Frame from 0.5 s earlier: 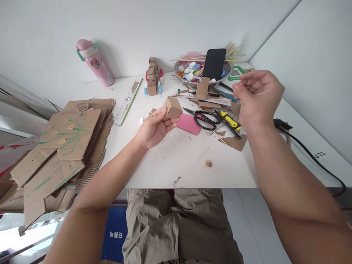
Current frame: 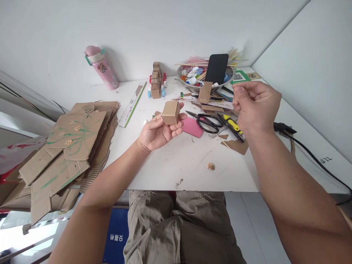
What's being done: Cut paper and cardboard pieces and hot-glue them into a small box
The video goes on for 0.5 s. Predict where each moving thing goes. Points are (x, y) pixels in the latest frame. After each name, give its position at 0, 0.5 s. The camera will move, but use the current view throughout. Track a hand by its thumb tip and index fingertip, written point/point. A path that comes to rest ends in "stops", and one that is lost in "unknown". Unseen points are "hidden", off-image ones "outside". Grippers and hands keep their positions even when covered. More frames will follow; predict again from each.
right hand: (224, 84)/(229, 88) (216, 88)/(218, 106)

